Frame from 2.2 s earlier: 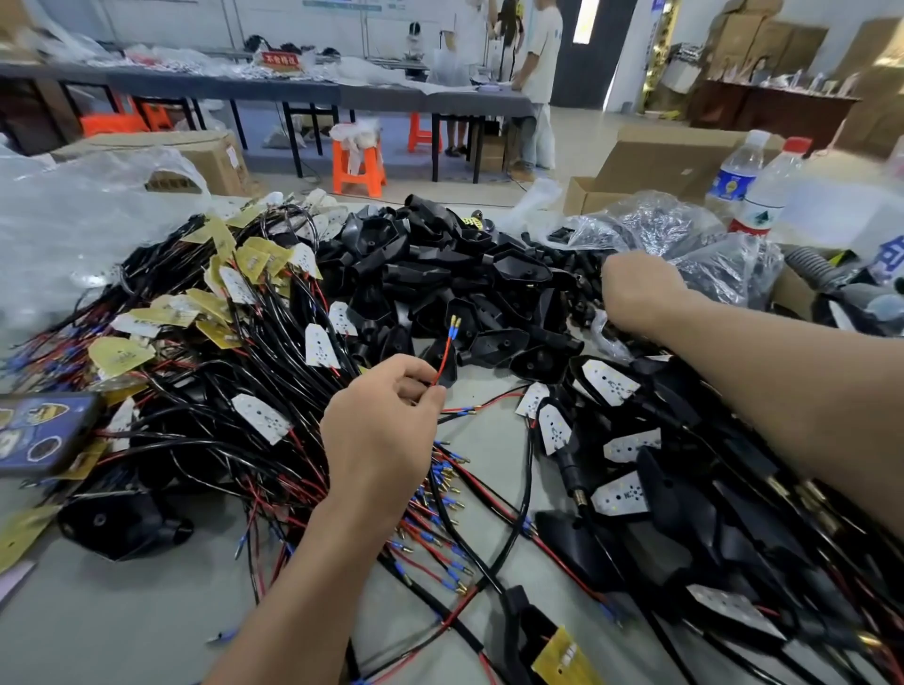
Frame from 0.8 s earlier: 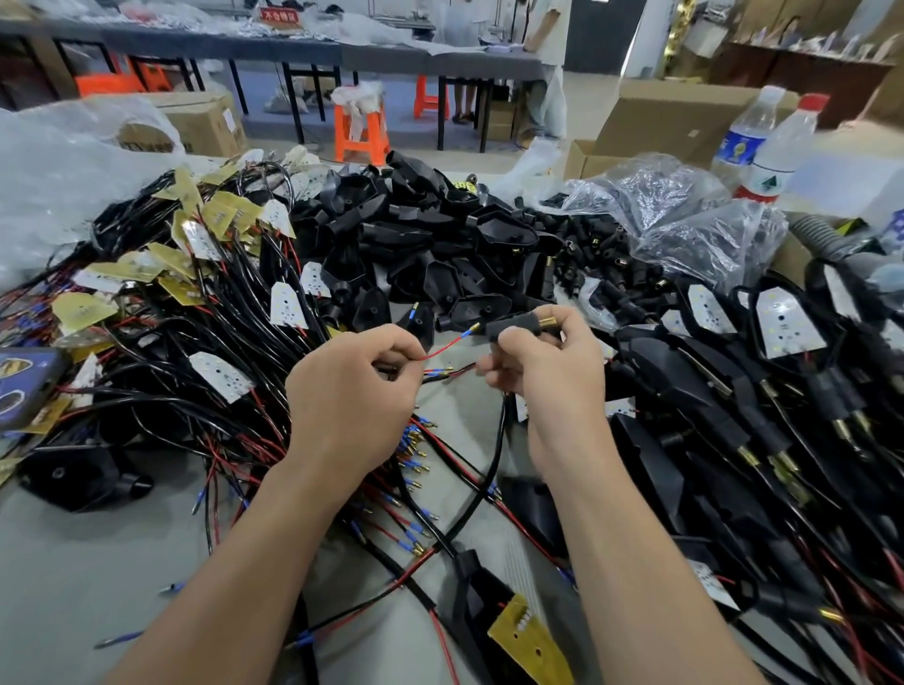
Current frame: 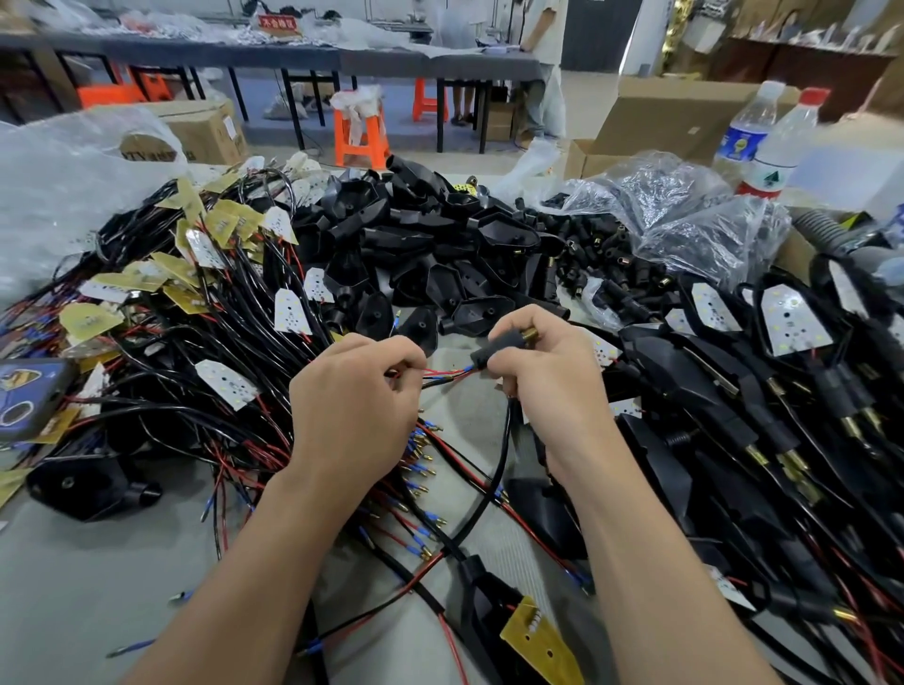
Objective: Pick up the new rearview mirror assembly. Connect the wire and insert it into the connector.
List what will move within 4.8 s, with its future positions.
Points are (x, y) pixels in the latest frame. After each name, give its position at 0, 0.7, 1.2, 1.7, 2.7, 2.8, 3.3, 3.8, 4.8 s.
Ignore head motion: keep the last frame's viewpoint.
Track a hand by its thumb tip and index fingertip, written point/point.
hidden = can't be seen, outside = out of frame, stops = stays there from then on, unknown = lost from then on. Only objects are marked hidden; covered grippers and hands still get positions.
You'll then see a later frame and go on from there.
black mirror light assembly with cable: (484, 593) (486, 590) (491, 587) (493, 585) (523, 597) (524, 600) (521, 597) (520, 600) (542, 609)
black connector stem with brass tip: (499, 347) (467, 354) (488, 341) (474, 354) (515, 345) (509, 344) (499, 346) (490, 350) (476, 360)
left hand: (414, 367)/(425, 366) (439, 363)/(436, 358) (440, 361)/(445, 368) (444, 381)/(447, 383) (408, 322)/(441, 354) (420, 341)/(453, 342) (432, 362)/(448, 356) (437, 359)/(457, 352) (461, 372)/(461, 386)
right hand: (491, 370)/(484, 346) (459, 376)/(454, 353) (474, 354)/(482, 333) (459, 376)/(457, 361) (544, 322)/(497, 338) (539, 321)/(491, 338) (527, 317)/(478, 340) (521, 314)/(474, 345) (493, 322)/(469, 340)

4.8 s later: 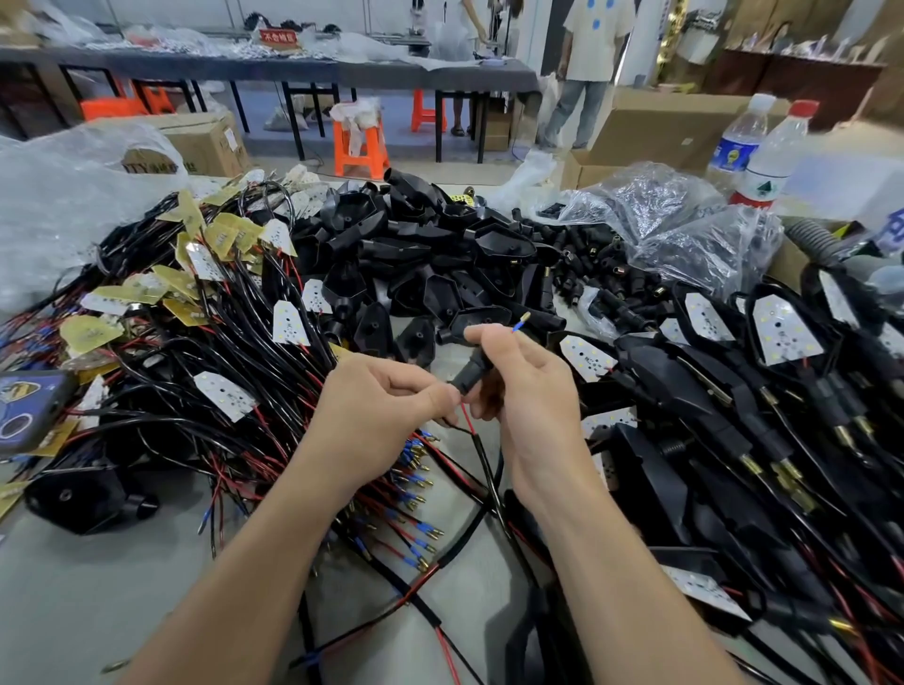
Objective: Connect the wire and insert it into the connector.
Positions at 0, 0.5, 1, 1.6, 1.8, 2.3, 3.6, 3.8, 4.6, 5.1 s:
black mirror light assembly with cable: (540, 621) (522, 629) (525, 632) (498, 612) (475, 619) (468, 614) (486, 590) (486, 588) (479, 592) (468, 570)
black connector stem with brass tip: (473, 370) (474, 366) (499, 389) (455, 360) (451, 355) (438, 355) (472, 351) (467, 354) (452, 353) (452, 364)
left hand: (458, 382)/(459, 397) (468, 375)/(463, 355) (498, 409)/(491, 403) (445, 371)/(447, 354) (436, 367)/(464, 360) (438, 373)/(450, 351) (465, 395)/(461, 364) (458, 386)/(444, 338) (449, 365)/(447, 347) (456, 378)/(453, 348)
right hand: (490, 332)/(465, 351) (476, 340)/(457, 348) (513, 295)/(489, 311) (460, 273)/(448, 305) (446, 275)/(430, 292) (440, 292)/(432, 306) (477, 294)/(467, 294) (464, 328)/(459, 319) (449, 324)/(441, 348) (482, 276)/(465, 309)

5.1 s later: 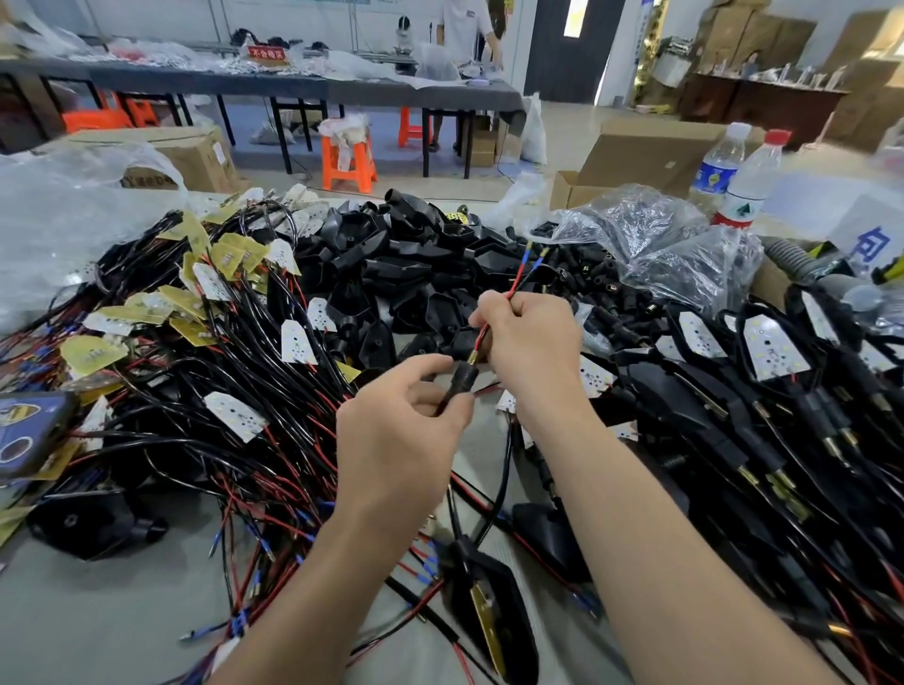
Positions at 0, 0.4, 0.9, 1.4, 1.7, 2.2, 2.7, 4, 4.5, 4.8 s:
black mirror light assembly with cable: (480, 586) (481, 576) (474, 547) (480, 509) (473, 483) (478, 427) (443, 392) (440, 390) (432, 395) (428, 392)
black connector stem with brass tip: (460, 383) (487, 395) (473, 382) (495, 406) (470, 393) (516, 370) (510, 370) (527, 359) (516, 375) (513, 374)
left hand: (465, 396)/(461, 367) (479, 410)/(497, 380) (474, 396)/(485, 369) (488, 423)/(498, 402) (467, 411)/(475, 384) (482, 439)/(488, 407) (431, 402)/(444, 390) (433, 401)/(442, 361) (422, 402)/(438, 365) (421, 396)/(438, 358)
right hand: (487, 297)/(471, 328) (510, 278)/(491, 297) (473, 298)/(450, 340) (544, 275)/(528, 291) (471, 375)/(453, 377) (524, 354)/(519, 359) (513, 354)/(511, 355) (504, 360)/(504, 352) (497, 394)/(493, 360) (496, 395)/(500, 358)

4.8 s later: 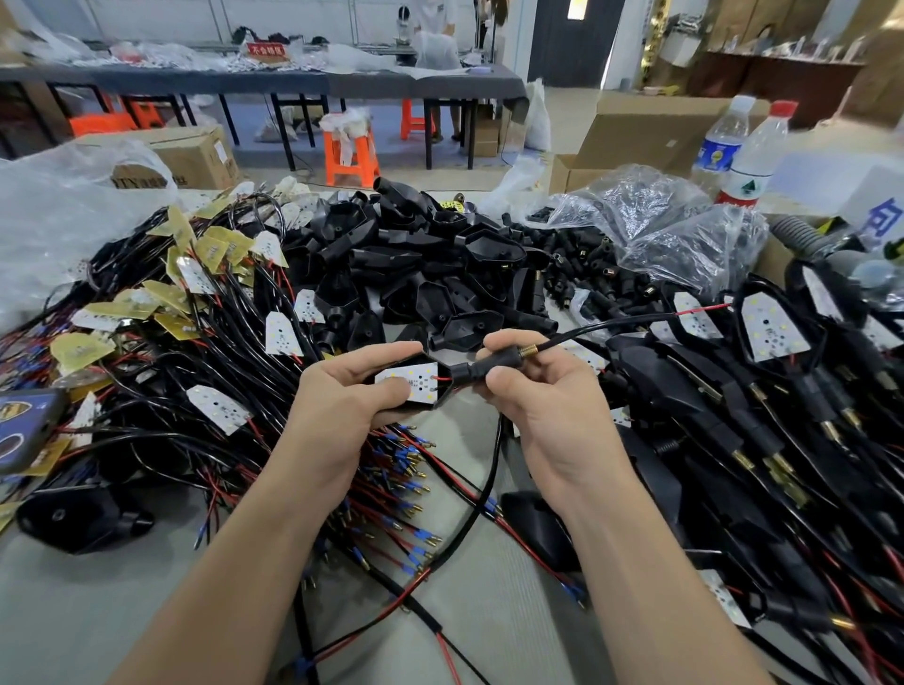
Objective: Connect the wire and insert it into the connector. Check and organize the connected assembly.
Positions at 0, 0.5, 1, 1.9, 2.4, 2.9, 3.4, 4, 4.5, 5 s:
black mirror light assembly with cable: (417, 381) (421, 388) (415, 369) (653, 256) (765, 267) stops
black connector stem with brass tip: (499, 360) (479, 369) (475, 345) (768, 296) hidden hidden hidden hidden hidden hidden
white LED board with cable: hidden hidden hidden hidden hidden hidden (333, 385) (410, 221) (478, 282) (512, 295)
left hand: (407, 386)/(422, 346) (420, 395)/(443, 355) (413, 367)/(440, 363) (622, 286)/(640, 278) (708, 337)/(722, 296) (474, 363)/(489, 290) (293, 375)/(290, 317) (331, 355)/(340, 322) (451, 361)/(455, 393) (414, 368)/(390, 333)
right hand: (483, 383)/(484, 344) (461, 391)/(455, 358) (457, 368)/(449, 336) (798, 303)/(778, 288) (819, 371)/(780, 314) (515, 354)/(469, 319) (327, 390)/(338, 386) (415, 237)/(404, 234) (458, 318)/(442, 306) (474, 343)/(459, 342)

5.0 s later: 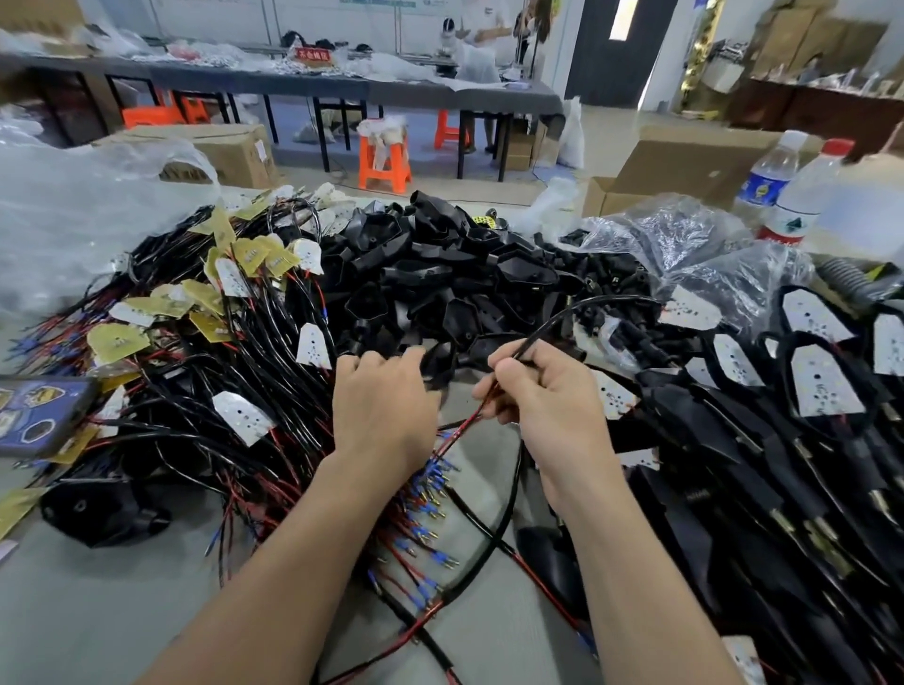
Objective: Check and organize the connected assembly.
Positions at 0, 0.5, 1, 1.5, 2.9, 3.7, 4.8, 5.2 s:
white LED board with cable: (548, 325) (522, 358) (528, 327) (561, 321) (601, 341) (594, 346) (521, 327) (516, 374)
black plastic housing shell: (436, 363) (440, 327) (439, 391) (450, 400) (452, 401) (473, 391) (485, 357) (523, 369)
left hand: (438, 386)/(416, 349) (424, 364)/(425, 356) (421, 421)/(420, 346) (432, 423)/(433, 363) (440, 408)/(443, 385) (457, 409)/(445, 377) (397, 375)/(402, 360) (375, 380)/(370, 362)
right hand: (504, 370)/(490, 368) (476, 416)/(468, 403) (489, 375)/(461, 378) (493, 384)/(485, 361) (495, 379)/(491, 371) (485, 388)/(481, 375) (502, 353)/(489, 335) (531, 342)/(522, 326)

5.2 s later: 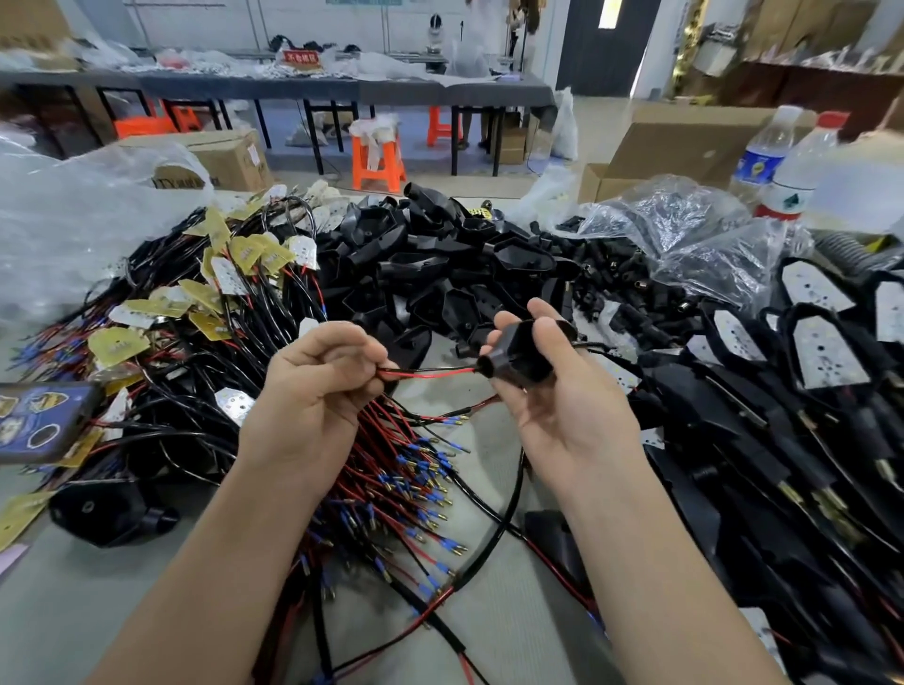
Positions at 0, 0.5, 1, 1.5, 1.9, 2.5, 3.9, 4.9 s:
white LED board with cable: (516, 356) (454, 313) (466, 378) (451, 442) (473, 421) (494, 482) (483, 473) (459, 316)
black plastic housing shell: (523, 352) (524, 309) (509, 336) (481, 376) (517, 357) (470, 419) (462, 412) (381, 332)
left hand: (374, 367)/(368, 348) (299, 341)/(271, 317) (376, 462)/(429, 430) (458, 422)/(465, 432) (468, 463)/(477, 458) (426, 331)/(439, 348) (431, 371)/(452, 359) (340, 328)/(361, 336)
right hand: (529, 324)/(519, 309) (524, 320)/(518, 303) (529, 316)/(504, 306) (489, 336)/(472, 336) (535, 323)/(507, 325) (433, 388)/(427, 372) (457, 365)/(453, 324) (533, 314)/(529, 301)

